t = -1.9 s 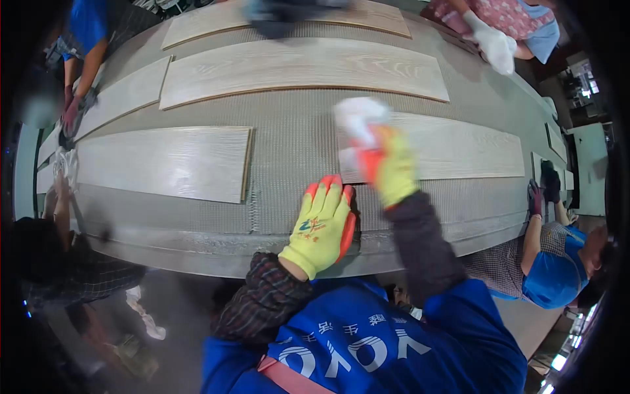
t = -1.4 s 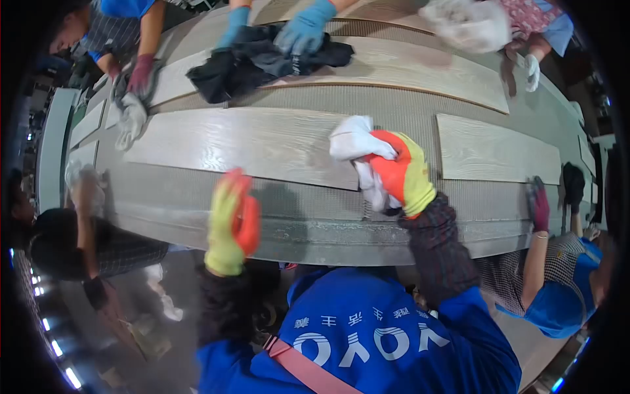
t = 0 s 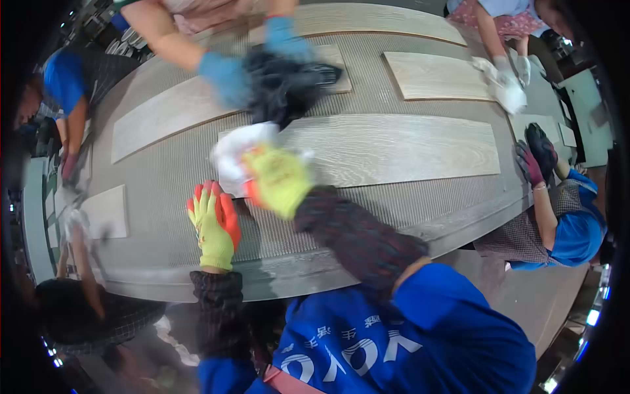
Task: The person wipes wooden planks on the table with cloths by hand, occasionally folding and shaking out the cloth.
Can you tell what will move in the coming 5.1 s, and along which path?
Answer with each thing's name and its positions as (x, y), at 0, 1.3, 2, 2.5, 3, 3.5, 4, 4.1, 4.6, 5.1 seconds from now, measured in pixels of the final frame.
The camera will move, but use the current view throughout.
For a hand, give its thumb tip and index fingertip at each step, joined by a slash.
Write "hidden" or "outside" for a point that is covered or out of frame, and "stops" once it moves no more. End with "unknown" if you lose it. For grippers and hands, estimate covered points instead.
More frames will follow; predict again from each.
white cloth: (241, 155) (343, 154) (268, 134) (228, 137) (201, 163) (162, 166) (115, 166) (110, 177) (79, 189) (81, 170)
left hand: (227, 203)/(215, 186) (184, 256)/(177, 243) (155, 208)/(141, 193) (157, 208)/(148, 192) (109, 210)/(104, 200) (116, 211)/(109, 194) (101, 216)/(97, 205) (98, 224)/(95, 216) (74, 201)/(71, 194) (77, 201)/(75, 193)
right hand: (270, 176)/(266, 155) (340, 142)/(344, 134) (264, 123)/(278, 125) (224, 136)/(236, 122) (200, 153)/(197, 150) (162, 172)/(163, 156) (109, 168)/(113, 159) (109, 175)/(109, 163) (83, 201)/(79, 190) (83, 180)/(83, 171)

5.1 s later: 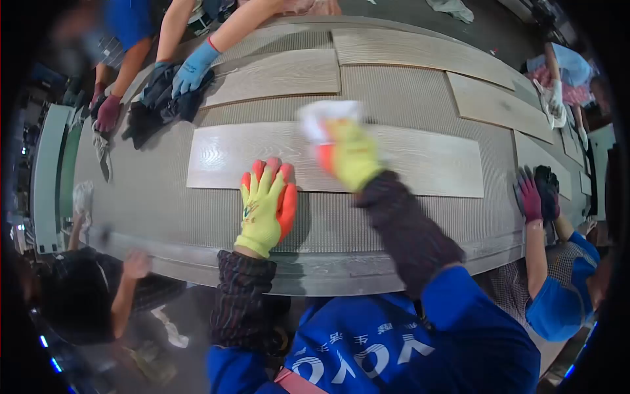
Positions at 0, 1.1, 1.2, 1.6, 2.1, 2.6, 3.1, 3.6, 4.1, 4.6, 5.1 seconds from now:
white cloth: (325, 120) (369, 143) (264, 149) (336, 160) (243, 163) (368, 148) (357, 144) (396, 134) (376, 166) (339, 78) (358, 120)
left hand: (293, 191)/(285, 168) (302, 196)/(290, 167) (277, 199)/(267, 173) (146, 161)/(136, 152) (147, 165)/(140, 156) (189, 152)/(176, 136) (229, 169)/(219, 146) (332, 131)/(329, 113) (223, 158)/(218, 142) (184, 152)/(174, 141) (217, 152)/(208, 138)
right hand: (325, 145)/(328, 124) (371, 161)/(384, 141) (303, 168)/(306, 143) (350, 155)/(362, 154) (250, 168)/(255, 151) (370, 150)/(374, 142) (360, 137)/(363, 134) (403, 126)/(402, 123) (388, 155)/(387, 147) (325, 85)/(345, 75) (365, 111)/(363, 102)

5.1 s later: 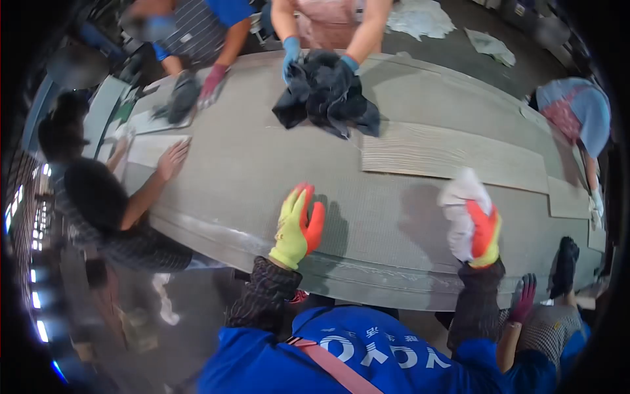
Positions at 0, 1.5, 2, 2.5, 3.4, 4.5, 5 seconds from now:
white cloth: (463, 207) (422, 189) (265, 141) (331, 135) (476, 175) (405, 186) (370, 178)
left hand: (315, 206)/(307, 189) (215, 235)/(217, 222) (232, 172)/(224, 151) (206, 168)/(201, 156) (272, 181)/(264, 158) (211, 236)/(209, 221) (200, 184)/(193, 164)
right hand: (473, 202)/(470, 188) (430, 188)/(430, 167) (278, 155)/(273, 137) (339, 157)/(332, 135) (450, 165)/(450, 159) (402, 168)/(407, 154) (363, 191)/(362, 171)

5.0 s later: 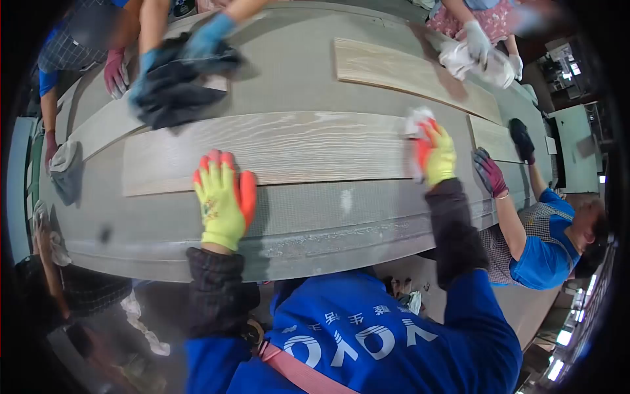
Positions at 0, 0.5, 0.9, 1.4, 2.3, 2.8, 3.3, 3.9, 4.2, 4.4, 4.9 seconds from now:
white cloth: (418, 130) (348, 139) (135, 141) (222, 117) (255, 256) (215, 242) (244, 233) (216, 201) (181, 184) (165, 162) (235, 113)
left hand: (246, 179)/(226, 155) (150, 192)/(138, 176) (127, 193)/(124, 178) (186, 181)/(182, 163) (168, 279)/(158, 264) (142, 261)/(133, 249) (147, 246)/(139, 234) (145, 254)/(142, 237) (127, 257)/(128, 239) (115, 253)/(116, 237) (108, 204)/(100, 186)
right hand: (412, 141)/(412, 126) (370, 134)/(362, 122) (149, 159)/(145, 141) (232, 134)/(229, 114) (257, 241)/(243, 221) (218, 230)/(212, 206) (249, 214)/(233, 183) (216, 178)/(211, 154) (177, 162)/(182, 143) (160, 143)/(166, 122) (245, 114)/(241, 102)

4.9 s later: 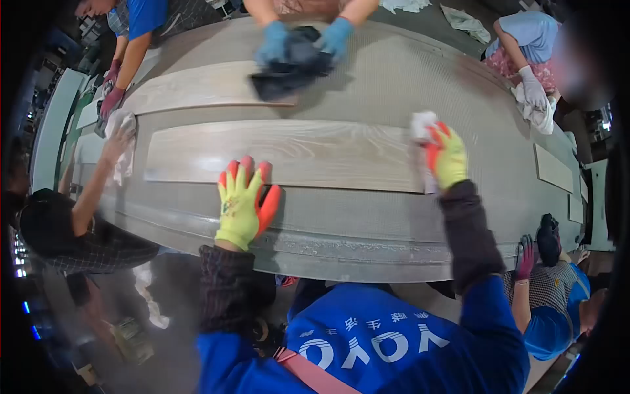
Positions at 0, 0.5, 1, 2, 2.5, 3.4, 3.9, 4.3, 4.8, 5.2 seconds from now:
white cloth: (424, 136) (285, 134) (323, 142) (415, 173) (369, 135) (244, 138) (299, 115) (436, 150) (378, 140) (245, 108)
left hand: (272, 191)/(265, 168) (198, 180)/(185, 171) (250, 194)/(237, 175) (267, 214)/(262, 192) (211, 179)/(202, 161) (232, 168)/(222, 154) (276, 173)/(273, 156) (313, 170)/(312, 157) (239, 186)/(238, 175) (203, 147)/(197, 131)
right hand: (434, 140)/(432, 128) (306, 153)/(298, 135) (337, 163)/(331, 149) (425, 163)/(424, 150) (368, 126)/(373, 113) (270, 146)/(266, 136) (311, 127)/(307, 116) (439, 146)/(434, 141) (390, 131)/(391, 121) (246, 127)/(247, 112)

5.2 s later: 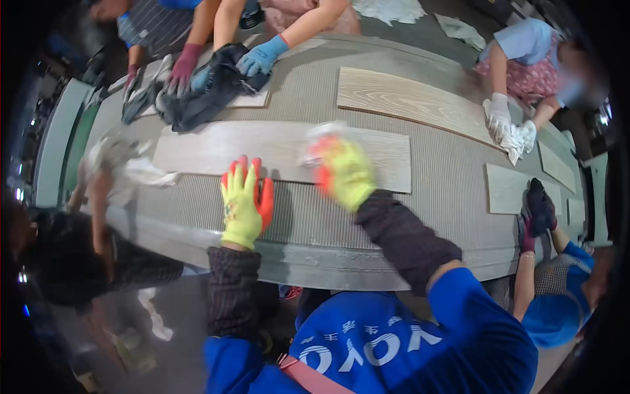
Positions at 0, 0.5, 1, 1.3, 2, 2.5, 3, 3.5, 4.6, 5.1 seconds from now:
white cloth: (323, 141) (444, 165) (397, 159) (226, 136) (173, 162) (214, 210) hidden hidden (172, 157) (189, 176)
left hand: (266, 186)/(257, 165) (280, 194)/(269, 168) (182, 176)/(179, 160) (210, 180)/(208, 161) (180, 227)/(187, 214) (164, 236)/(165, 225) (131, 216)/(130, 207) (106, 196)/(104, 194) (85, 177)/(83, 171) (72, 173)/(68, 163)
right hand: (324, 165)/(325, 145) (434, 153)/(435, 143) (398, 145)/(392, 138) (241, 137)/(237, 123) (180, 169)/(178, 153) (217, 200)/(218, 187) (162, 170)/(161, 159) (155, 164)/(155, 156) (176, 147)/(179, 135) (192, 176)/(194, 165)

